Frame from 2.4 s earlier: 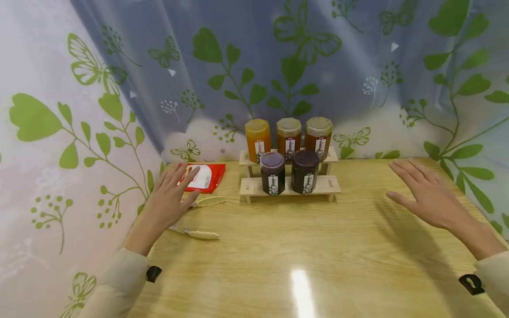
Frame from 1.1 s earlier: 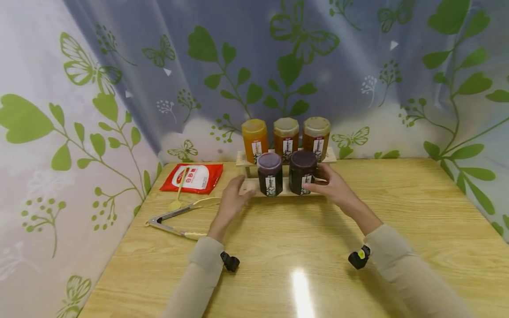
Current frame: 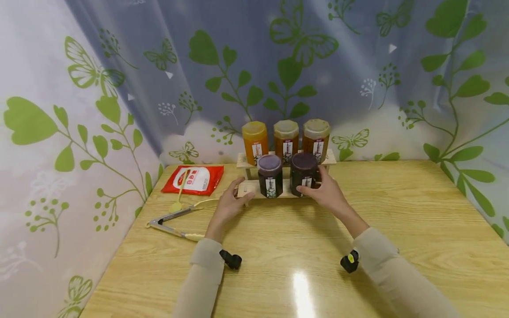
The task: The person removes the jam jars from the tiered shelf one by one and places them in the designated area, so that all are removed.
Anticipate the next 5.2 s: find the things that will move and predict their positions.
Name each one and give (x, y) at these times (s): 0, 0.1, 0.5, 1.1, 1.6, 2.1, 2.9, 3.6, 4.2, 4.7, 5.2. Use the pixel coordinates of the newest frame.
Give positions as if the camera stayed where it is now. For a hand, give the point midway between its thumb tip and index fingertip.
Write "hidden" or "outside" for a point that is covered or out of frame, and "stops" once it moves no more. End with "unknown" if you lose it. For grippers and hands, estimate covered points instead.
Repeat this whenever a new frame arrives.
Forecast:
dark jam jar with dark purple lid: (303, 175) (304, 175) (314, 178) (330, 180) (358, 177) (384, 178) (420, 175) stops
right hand: (303, 174) (303, 174) (312, 179) (327, 179) (351, 177) (378, 176) (417, 172) (417, 172) (421, 179) (401, 186) (372, 182)

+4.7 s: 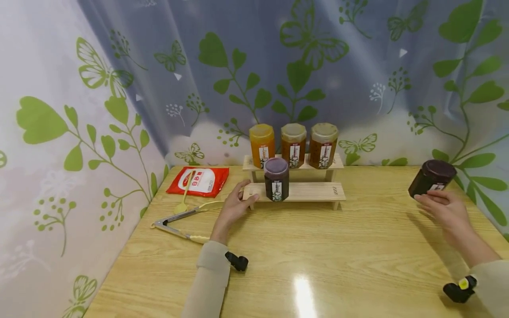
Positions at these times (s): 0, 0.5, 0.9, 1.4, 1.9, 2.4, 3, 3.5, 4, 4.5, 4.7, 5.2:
dark jam jar with light purple lid: (277, 179) (277, 179) (277, 179) (277, 179) (277, 179) (277, 179) (276, 180) (279, 181) (288, 186) (299, 192) (306, 192) (333, 186)
right hand: (410, 191) (380, 187) (353, 186) (326, 181) (303, 180) (284, 182) (275, 180) (277, 181) (285, 185) (295, 191) (301, 191) (326, 184)

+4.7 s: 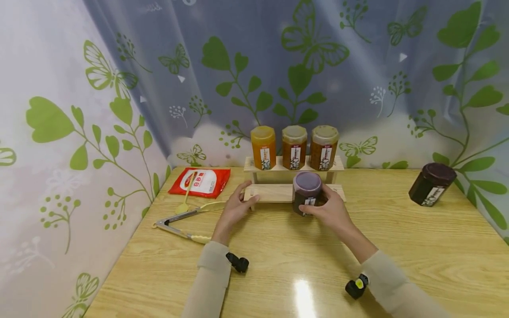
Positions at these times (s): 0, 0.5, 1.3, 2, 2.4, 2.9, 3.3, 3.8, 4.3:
dark jam jar with light purple lid: (307, 193) (333, 187) (378, 181) (388, 184) stops
right hand: (302, 193) (326, 186) (370, 178) (384, 180) (385, 179) (384, 180) (386, 174) (385, 157) (377, 151)

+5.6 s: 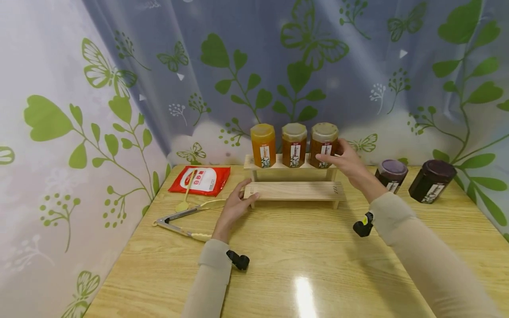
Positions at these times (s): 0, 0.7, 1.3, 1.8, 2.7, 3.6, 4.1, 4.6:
amber jam jar with cream lid: (324, 145) (325, 148) (333, 154) (346, 162) (388, 192) (438, 211) (446, 210) (446, 209)
right hand: (321, 146) (321, 148) (326, 155) (338, 162) (380, 189) (430, 202) (435, 201) unknown

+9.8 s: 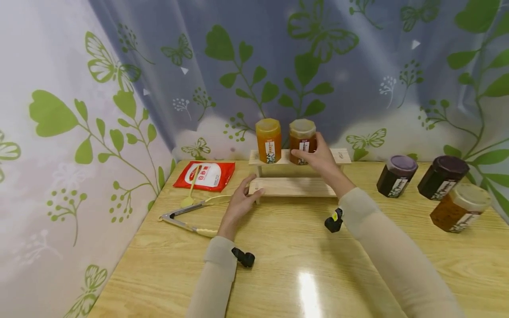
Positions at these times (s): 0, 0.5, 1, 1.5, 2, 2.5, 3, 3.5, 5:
amber jam jar with cream lid: (302, 141) (312, 147) (322, 152) (334, 160) (353, 169) (383, 187) (404, 201) (410, 204) (411, 206)
right hand: (298, 143) (306, 147) (315, 152) (327, 157) (345, 168) (372, 183) (392, 196) (399, 198) (408, 187)

